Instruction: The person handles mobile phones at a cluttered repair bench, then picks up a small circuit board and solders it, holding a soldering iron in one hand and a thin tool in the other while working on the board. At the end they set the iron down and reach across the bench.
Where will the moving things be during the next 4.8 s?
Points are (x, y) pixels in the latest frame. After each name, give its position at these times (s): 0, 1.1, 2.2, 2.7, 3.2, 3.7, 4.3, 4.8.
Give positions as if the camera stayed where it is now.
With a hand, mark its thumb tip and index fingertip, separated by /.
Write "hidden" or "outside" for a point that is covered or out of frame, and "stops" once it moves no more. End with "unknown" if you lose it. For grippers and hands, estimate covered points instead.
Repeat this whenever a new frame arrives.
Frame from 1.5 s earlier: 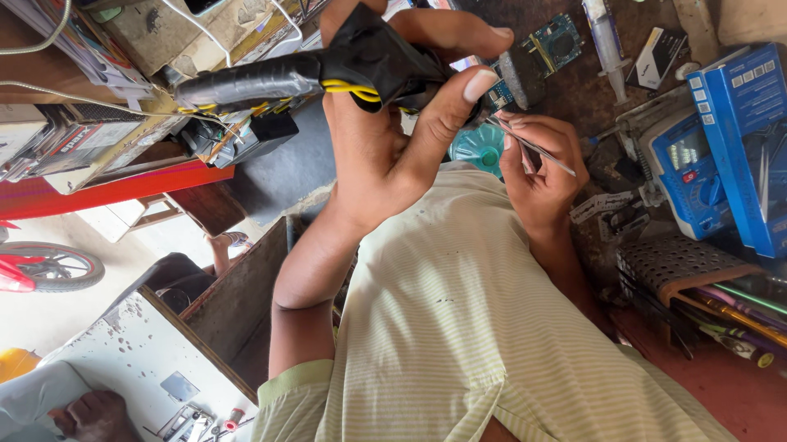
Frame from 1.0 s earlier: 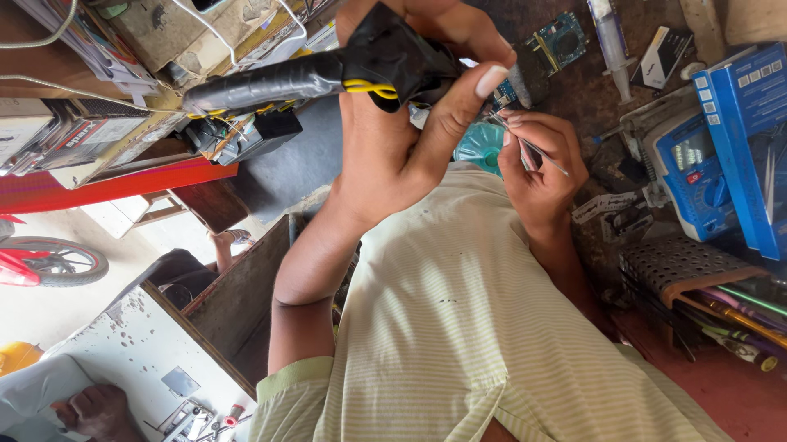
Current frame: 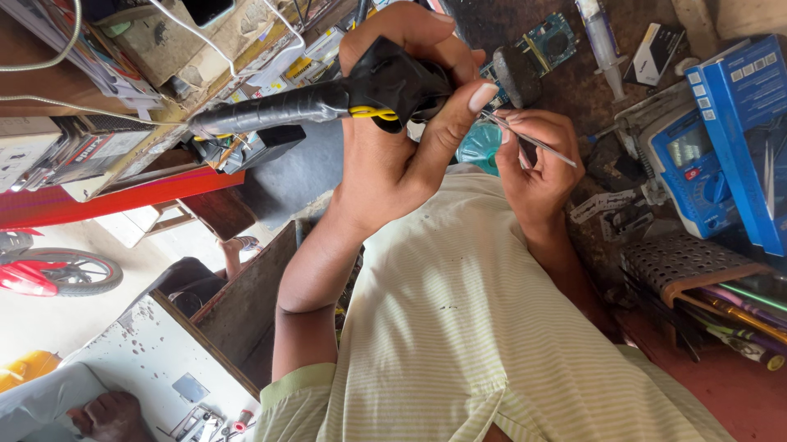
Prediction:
black taped hot-air soldering handpiece: (396, 83) (399, 77) (407, 68) (413, 66) (411, 62) (416, 57) (424, 53) (422, 53)
thin metal tweezers: (531, 140) (515, 146) (511, 147) (515, 148) (523, 146) stops
left hand: (485, 85)/(429, 31) (490, 82)/(438, 29) (497, 78)/(450, 28) (501, 79)/(462, 14) (499, 74)/(455, 22) (505, 74)/(461, 13) (505, 74)/(462, 22) (505, 74)/(462, 22)
right hand: (504, 131)/(517, 119) (493, 134)/(499, 123) (491, 136)/(498, 124) (494, 135)/(500, 124) (501, 133)/(510, 122) stops

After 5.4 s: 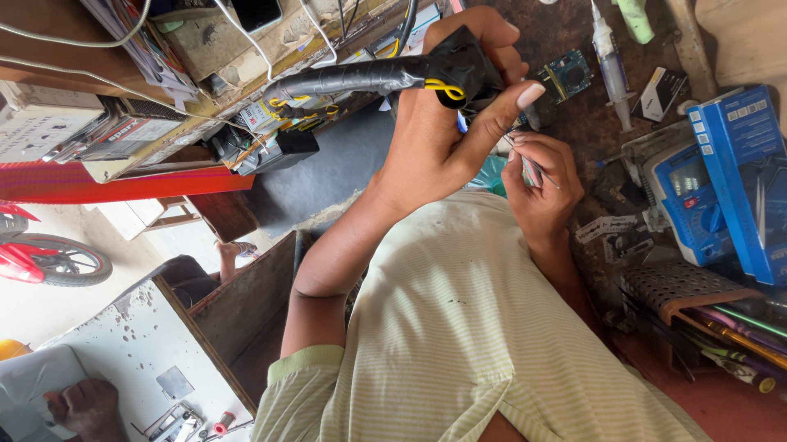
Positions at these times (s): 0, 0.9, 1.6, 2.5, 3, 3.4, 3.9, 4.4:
black taped hot-air soldering handpiece: (462, 68) (460, 50) (465, 45) (467, 46) (468, 46) (467, 46) stops
thin metal tweezers: (528, 161) (529, 148) (528, 146) (528, 147) (529, 145) (528, 146) (563, 150) (552, 135)
left hand: (528, 93)/(503, 33) (525, 75)/(503, 18) (531, 73)/(510, 14) (531, 75)/(512, 15) (532, 74)/(511, 16) stops
right hand: (513, 150)/(519, 141) (512, 145)/(521, 133) (511, 144)/(520, 131) (512, 143)/(522, 130) (512, 142)/(522, 128) (511, 142)/(521, 129) (542, 139)/(553, 127) (549, 133)/(547, 123)

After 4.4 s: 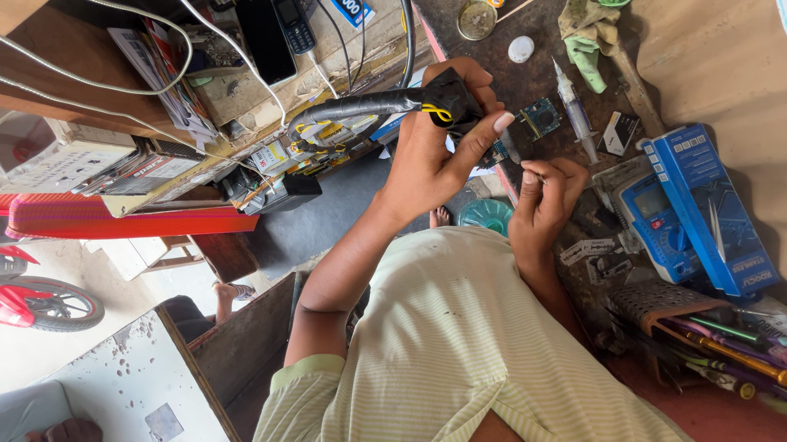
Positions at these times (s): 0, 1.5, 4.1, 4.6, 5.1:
black taped hot-air soldering handpiece: (450, 99) (447, 106) (473, 98) (475, 96) (465, 99)
thin metal tweezers: (531, 174) (529, 174) hidden hidden outside
left hand: (504, 120)/(483, 77) (499, 126)/(479, 83) (516, 127)/(502, 93) (517, 124)/(503, 90) (514, 124)/(495, 80)

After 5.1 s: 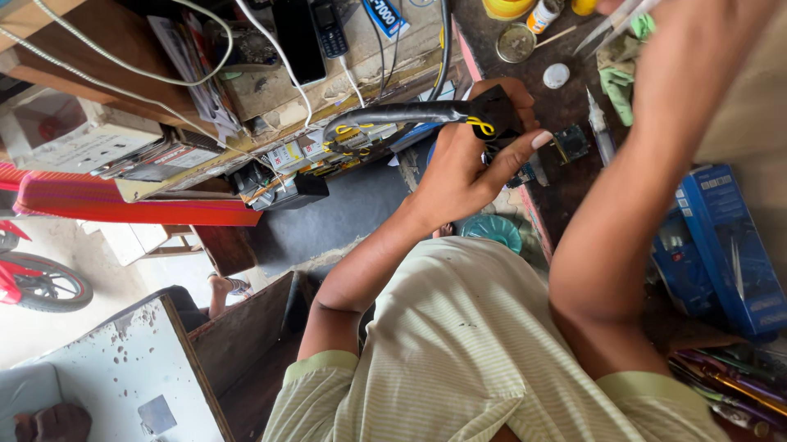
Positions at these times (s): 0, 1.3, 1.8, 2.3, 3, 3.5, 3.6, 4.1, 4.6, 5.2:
black taped hot-air soldering handpiece: (494, 114) (471, 120) (468, 117) (470, 116) stops
thin metal tweezers: (609, 27) (547, 215) (532, 213) (527, 209) stops
left hand: (540, 142)/(526, 99) (521, 143)/(503, 111) (517, 140)/(501, 103) (518, 139)/(503, 102) stops
right hand: outside (528, 210)/(541, 198) (517, 206)/(527, 197) stops

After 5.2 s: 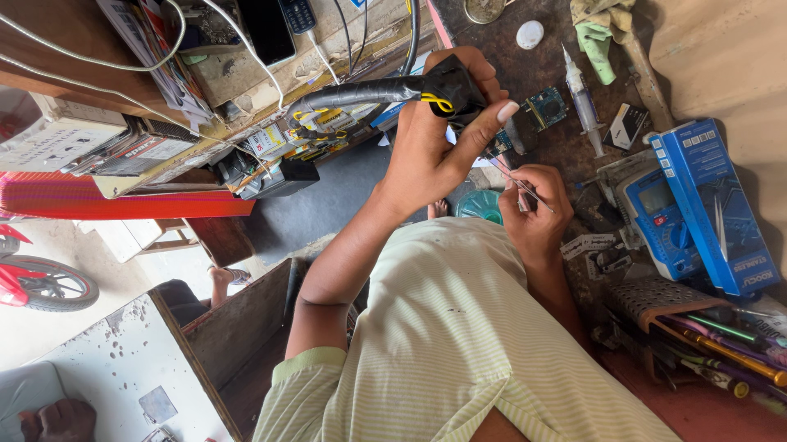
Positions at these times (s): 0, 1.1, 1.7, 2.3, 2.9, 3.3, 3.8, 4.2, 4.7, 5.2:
black taped hot-air soldering handpiece: (451, 88) (453, 91) (456, 88) (457, 87) (457, 89) (477, 80) (488, 70) (465, 84) stops
thin metal tweezers: (519, 184) (516, 185) (516, 185) (516, 184) (516, 184) (529, 183) (536, 176) (525, 183) (524, 181) (531, 185)
left hand: (507, 111)/(486, 68) (507, 114)/(487, 73) (510, 112)/(490, 70) (509, 112)/(490, 76) (511, 113)/(493, 76) (526, 110)/(506, 89) (535, 108)/(513, 82) (517, 111)/(502, 78) stops
right hand: (508, 183)/(516, 171) (506, 184)/(512, 171) (503, 184)/(510, 170) (504, 182)/(511, 170) (505, 183)/(512, 171) (517, 181)/(519, 168) (525, 176)/(527, 163) (512, 181)/(518, 167) stops

